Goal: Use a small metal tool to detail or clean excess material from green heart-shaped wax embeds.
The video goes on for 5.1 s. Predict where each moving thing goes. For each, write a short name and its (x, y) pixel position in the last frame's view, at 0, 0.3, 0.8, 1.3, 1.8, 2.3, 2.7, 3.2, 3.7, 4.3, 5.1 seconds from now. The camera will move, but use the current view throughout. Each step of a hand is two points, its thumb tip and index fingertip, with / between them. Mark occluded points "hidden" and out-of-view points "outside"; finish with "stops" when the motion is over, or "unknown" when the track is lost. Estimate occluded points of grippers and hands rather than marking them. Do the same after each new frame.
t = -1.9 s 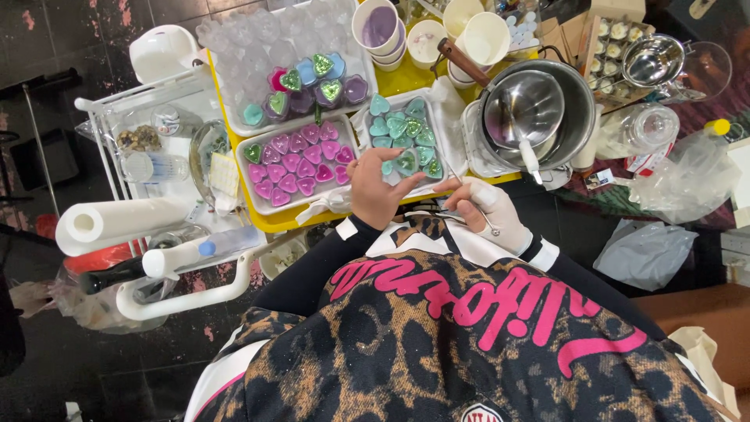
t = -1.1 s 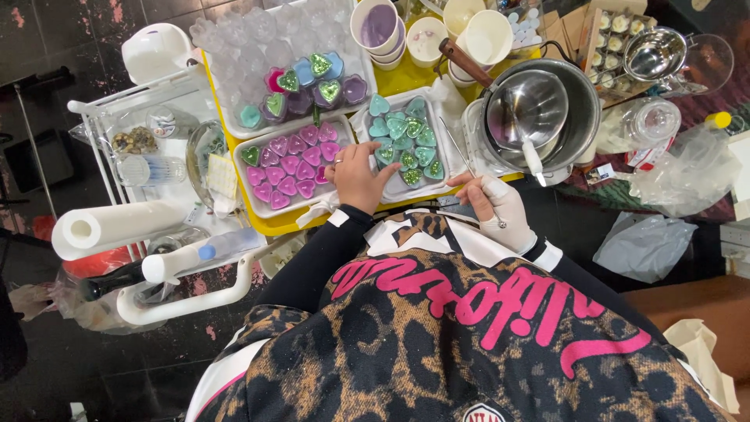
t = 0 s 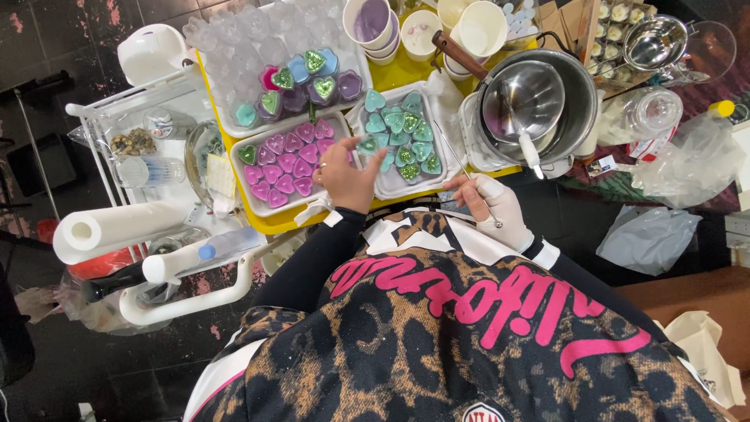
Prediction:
thin metal tool with ball end: (469, 176) (471, 175) (466, 173) (466, 174) (463, 172) (461, 172) (461, 172) (459, 172) (457, 172) (458, 168) (447, 160)
green glitter wax heart: (367, 145) (390, 180) (397, 180) hidden hidden hidden hidden hidden hidden hidden hidden
left hand: (384, 151)/(355, 141) (406, 189)/(383, 175) (413, 190)/(388, 178) (422, 182)/(399, 167) (417, 178)/(395, 165) (419, 178)/(393, 167) (419, 178)/(397, 167) (418, 182)/(393, 167) (412, 180)/(390, 171) (421, 175)/(398, 163) (423, 187)/(409, 161)
right hand: (466, 189)/(458, 197) (469, 188)/(460, 195) (467, 190)/(463, 201) (466, 189)/(461, 198) (462, 187)/(458, 198) (460, 186)/(457, 199) (461, 187)/(456, 199) (458, 187)/(455, 198) (457, 188)/(452, 195) (436, 178)/(438, 172) (432, 174)/(444, 170)

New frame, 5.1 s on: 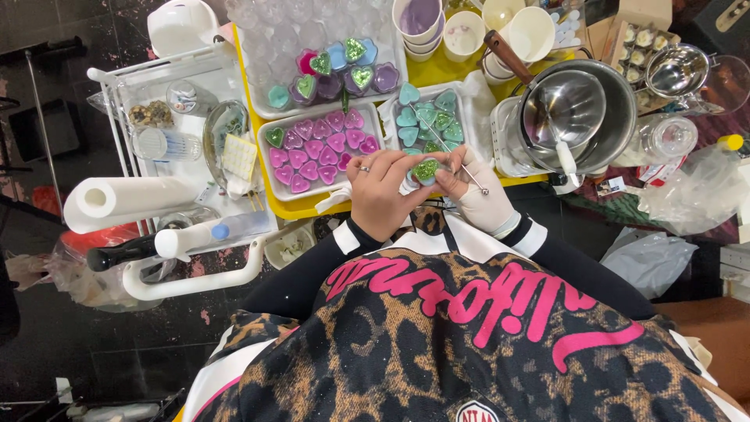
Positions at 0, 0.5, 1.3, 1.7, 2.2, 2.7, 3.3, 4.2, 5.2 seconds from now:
thin metal tool with ball end: (458, 161) (477, 184) (461, 173) (464, 180) (456, 186) (463, 170) (467, 167) (463, 192) (493, 178)
green glitter wax heart: (427, 171) (417, 161) (419, 159) (419, 160) (418, 160) (422, 161) (423, 166) (418, 165) (413, 159)
left hand: (432, 185)/(422, 156) (423, 176)/(411, 145) (419, 175)/(414, 140) (417, 175)/(415, 140) (419, 173)/(416, 141) (423, 179)/(414, 137) (421, 182)/(432, 147) (411, 171)/(412, 123) (409, 170)/(417, 141)
right hand: (442, 173)/(454, 169) (477, 196)/(466, 198) (463, 197)/(459, 205) (462, 196)/(458, 205) (451, 204)/(447, 210) (466, 191)/(461, 200) (472, 194)/(465, 204) (463, 212)/(456, 218) (499, 195)/(488, 207)

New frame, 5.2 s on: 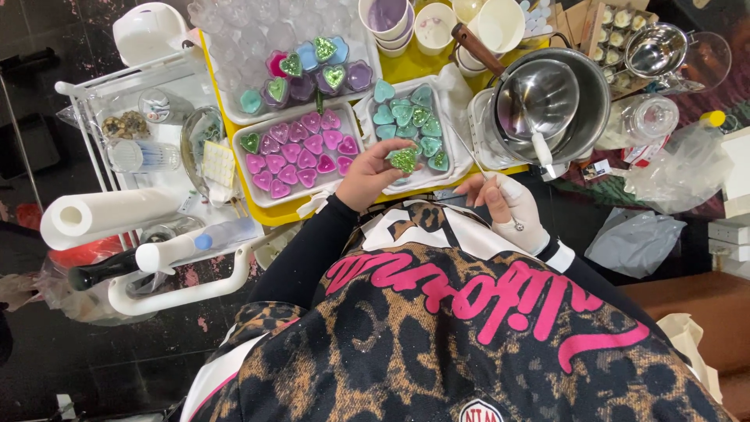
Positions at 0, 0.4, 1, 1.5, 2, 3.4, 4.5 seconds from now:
thin metal tool with ball end: (484, 175) (487, 186) (478, 184) (470, 183) (471, 182) (471, 179) (462, 180)
green glitter wax heart: (403, 159) (422, 160) (432, 158) (433, 156) hidden hidden hidden
left hand: (401, 171)/(407, 141) (418, 175)/(427, 147) (420, 171)/(431, 145) (422, 167)/(435, 144) (424, 164)/(439, 142) (426, 160)/(431, 135) (433, 156)/(428, 138)
right hand: (492, 192)/(481, 204) (488, 196)/(473, 201) (481, 195)/(469, 207) (470, 194)/(464, 207) (472, 193)/(458, 199) (469, 191)/(461, 198) (454, 189)/(450, 187)

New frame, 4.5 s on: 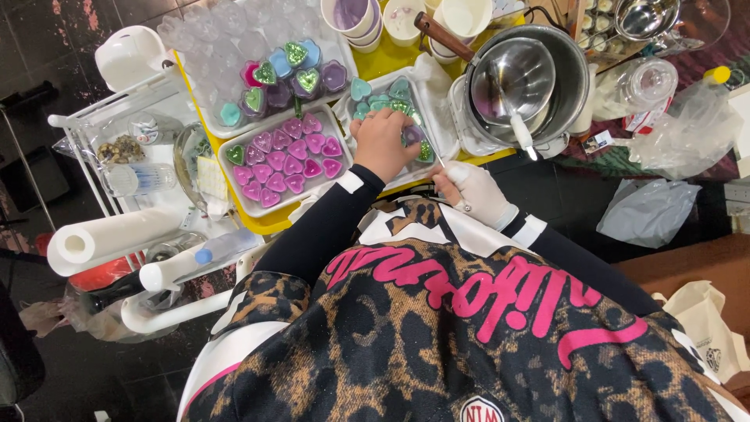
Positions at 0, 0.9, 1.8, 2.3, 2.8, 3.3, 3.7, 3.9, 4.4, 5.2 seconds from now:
thin metal tool with ball end: (444, 168) (446, 165) (450, 160) (439, 160) (443, 165) (451, 166) (445, 168) (447, 167) (451, 163) (463, 146)
right hand: (436, 178)/(433, 176) (436, 173)/(431, 172) (438, 175)/(436, 176) (430, 172)/(430, 173) (426, 163)/(433, 168) (434, 162)/(438, 167) (432, 168)/(438, 173) (433, 166)/(438, 172) (436, 163)/(441, 168) (455, 154)/(450, 167)

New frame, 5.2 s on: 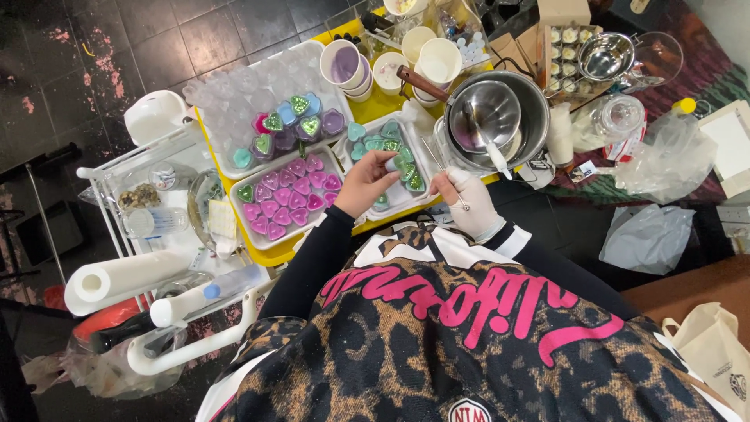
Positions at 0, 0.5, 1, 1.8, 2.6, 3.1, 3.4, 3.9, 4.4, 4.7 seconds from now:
thin metal tool with ball end: (444, 172) (438, 177) (443, 178) (446, 207) (403, 181) (385, 179) (380, 181) (394, 178) (400, 186) (402, 188)
green and purple wax heart: (393, 164) (384, 181) (380, 182) (388, 183) (388, 201) (368, 209) (366, 213) (316, 188) (309, 155) (311, 152)
left hand: (396, 176)/(394, 156) (375, 187)/(394, 166) (363, 162)/(404, 161) (374, 162)/(402, 178) (377, 182)/(409, 188) (379, 223)/(373, 177) (383, 231)/(384, 196) (338, 198)/(322, 183) (328, 167)/(309, 149) (326, 164)/(308, 149)
right hand: (437, 179)/(434, 192) (434, 192)/(431, 201) (448, 198)/(447, 212) (434, 209)/(435, 222) (389, 228)/(405, 208) (383, 229)/(395, 211) (383, 232)/(390, 213) (388, 239)/(402, 207) (388, 241)/(404, 214) (388, 241)/(403, 215)

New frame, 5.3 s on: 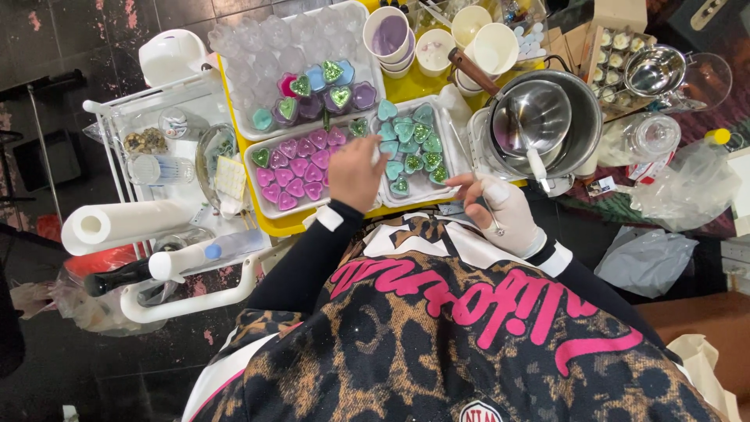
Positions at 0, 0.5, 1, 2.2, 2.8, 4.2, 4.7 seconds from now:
thin metal tool with ball end: (476, 181) (491, 190) (493, 204) (481, 215) (463, 187) (481, 192) (474, 196)
green glitter wax heart: (412, 163) (436, 162) (445, 155) (419, 173) (419, 173) (421, 167) (425, 165)
left hand: (386, 153)/(373, 136) (432, 189)/(444, 165) (436, 187)/(448, 165) (433, 180)/(404, 163) (436, 178)/(405, 164) (418, 178)/(426, 154) (416, 173)/(422, 149)
right hand: (465, 213)/(469, 204) (482, 223)/(483, 218) (483, 230)/(486, 226) (486, 210)/(471, 224) (476, 207)/(469, 225) (499, 210)/(486, 224) (480, 215)/(475, 226)

